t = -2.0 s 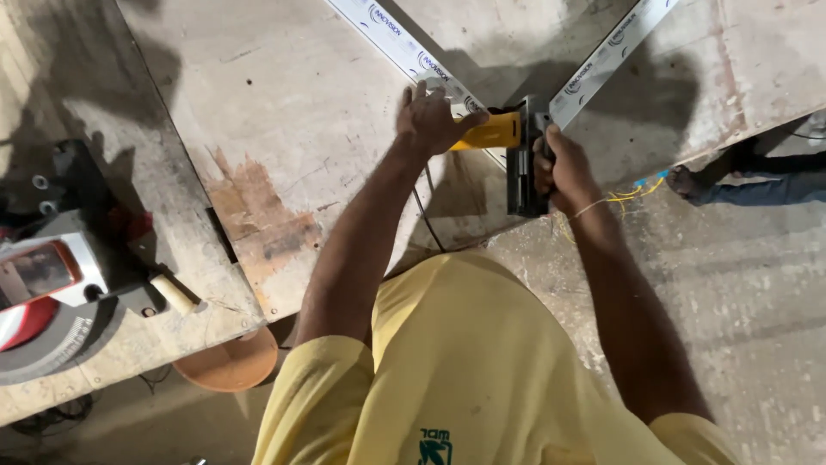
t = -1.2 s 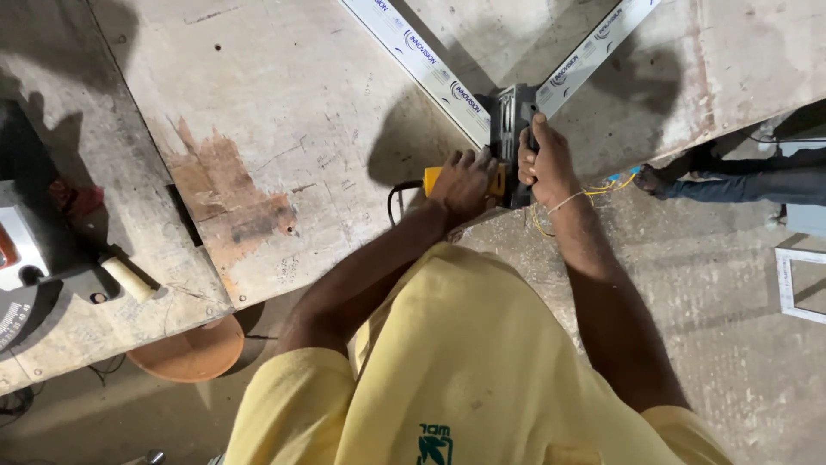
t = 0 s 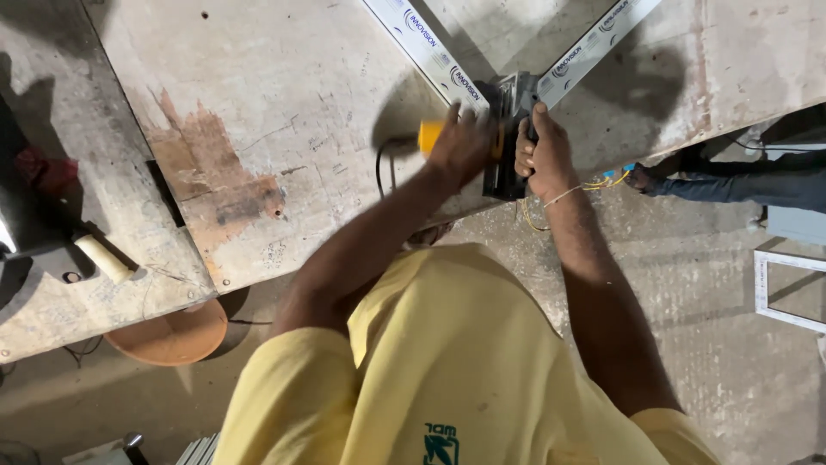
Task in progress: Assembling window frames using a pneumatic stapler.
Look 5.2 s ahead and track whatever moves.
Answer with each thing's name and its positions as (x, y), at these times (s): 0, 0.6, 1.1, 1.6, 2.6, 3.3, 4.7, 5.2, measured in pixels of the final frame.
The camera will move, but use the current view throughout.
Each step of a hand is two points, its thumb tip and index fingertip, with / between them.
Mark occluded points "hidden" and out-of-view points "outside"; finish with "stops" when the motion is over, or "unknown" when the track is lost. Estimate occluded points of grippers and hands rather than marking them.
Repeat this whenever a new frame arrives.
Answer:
yellow and black corded power tool: (503, 137) (506, 136) (501, 118) (507, 126) hidden (543, 299) (422, 122) (426, 139)
white rectangular window frame: (436, 62) (436, 62) (436, 62) (436, 62) (466, 125) (515, 32) (253, 65) (272, 115)
left hand: (491, 157)/(500, 118) (494, 150)/(496, 112) (495, 129)/(492, 89) (501, 149)/(497, 101) (502, 204)/(513, 173) (433, 80)/(400, 1) (377, 107)/(365, 81) (418, 140)/(391, 111)

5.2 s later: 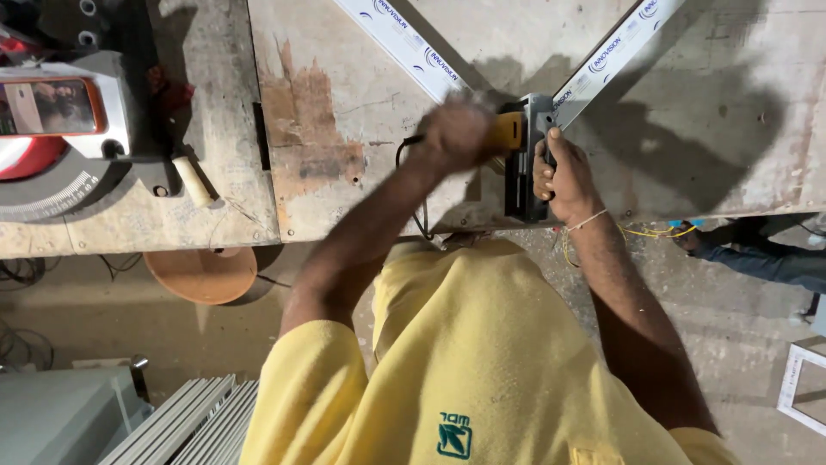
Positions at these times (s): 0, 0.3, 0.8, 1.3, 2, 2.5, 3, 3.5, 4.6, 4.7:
yellow and black corded power tool: (519, 142) (519, 158) (522, 148) (519, 172) (518, 174) (519, 177) (519, 160) (518, 147) (576, 312) (581, 318)
white rectangular window frame: (426, 67) (426, 67) (426, 67) (426, 67) (426, 67) (426, 67) (426, 67) (426, 67) (453, 75) (466, 99)
left hand: (510, 142)/(488, 108) (518, 179)/(508, 133) (508, 160)/(503, 126) (507, 210)/(505, 178) (507, 204)/(507, 170) (502, 208)/(508, 172) (511, 174)/(504, 140) (487, 143)/(498, 118) (413, 108)/(414, 45) (417, 132)/(421, 65)
right hand: (556, 130)/(540, 152) (555, 132)/(541, 154) (555, 132)/(539, 156) (556, 134)/(539, 157) (554, 135)/(539, 158) (556, 136)/(540, 159) (557, 137)/(541, 160) (556, 139)/(539, 163) (595, 322)/(579, 335) (599, 327)/(584, 338)

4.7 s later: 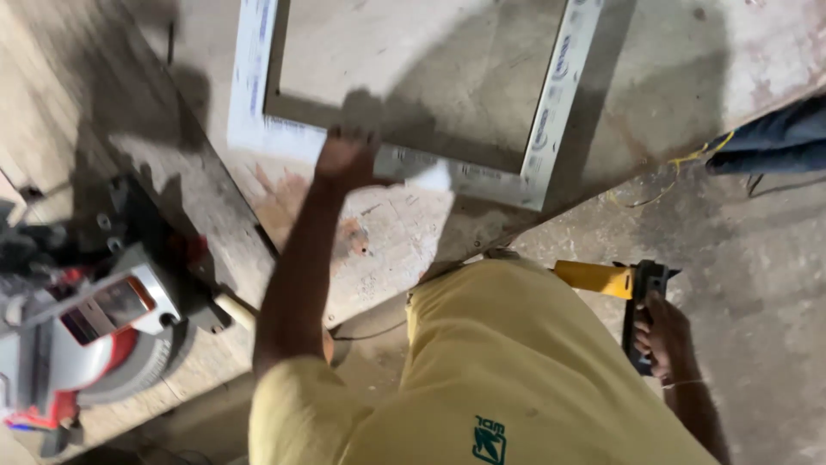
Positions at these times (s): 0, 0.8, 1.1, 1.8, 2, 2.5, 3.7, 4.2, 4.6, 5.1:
yellow and black corded power tool: (631, 291) (640, 258) (575, 205) (506, 140) (508, 146) (509, 138) (505, 162) (507, 171) (518, 172) (651, 282)
white rectangular window frame: (407, 165) (474, 75) (453, 95) (375, 132) (375, 132) (375, 132) (375, 132) (375, 132) (395, 121) (477, 130)
left hand: (395, 185)/(371, 127) (516, 142)/(507, 101) (460, 124)/(436, 93) (488, 139)/(468, 110) (500, 162)/(492, 117) (492, 144)/(496, 110) (489, 175)/(497, 141) (499, 208)/(500, 169) (502, 154)/(484, 114) (518, 156)/(507, 173)
right hand: (653, 293)/(642, 310) (670, 274)/(650, 292) (612, 203)/(604, 235) (538, 121)/(531, 146) (538, 122)/(530, 145) (539, 122)/(532, 147) (537, 123)/(528, 149) (539, 122)/(530, 148) (561, 167)/(547, 189) (675, 289)/(665, 306)

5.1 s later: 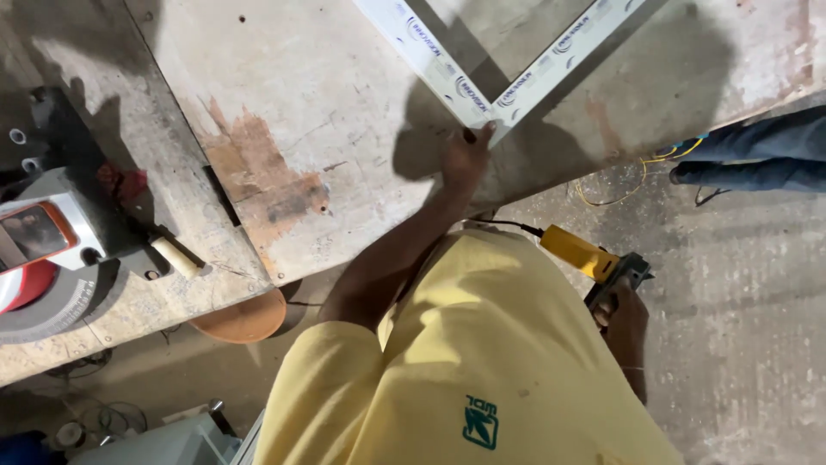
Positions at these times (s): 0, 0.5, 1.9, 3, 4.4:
yellow and black corded power tool: (604, 271) (595, 224) (475, 135) (480, 117) (638, 250)
white rectangular window frame: (452, 85) (455, 86) (394, 55) (394, 55) (390, 100)
left hand: (495, 128)/(482, 146) (476, 129)/(464, 152) (465, 156)/(468, 117) (460, 119)/(468, 88) (273, 179)/(276, 170)
right hand: (625, 280)/(614, 296) (623, 231)/(612, 257) (513, 95)/(503, 123) (515, 91)/(504, 121) (652, 254)/(643, 268)

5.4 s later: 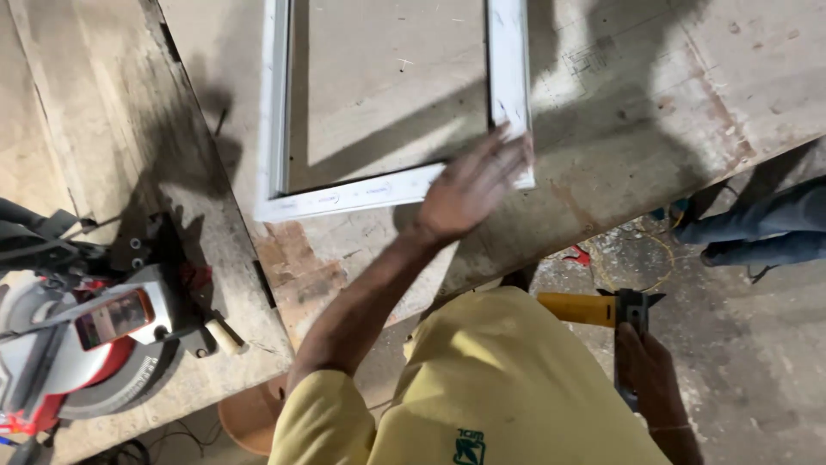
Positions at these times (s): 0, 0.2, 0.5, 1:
yellow and black corded power tool: (613, 315) (608, 307) (559, 267) (454, 208)
white rectangular window frame: (387, 190) (358, 201) (369, 213) (369, 216)
left hand: (497, 178)/(525, 153) (482, 223)/(506, 206) (433, 241)/(412, 215) (424, 198)/(412, 211)
right hand: (627, 327)/(616, 340) (619, 322)/(616, 339) (584, 278)/(581, 298) (466, 189)/(475, 206)

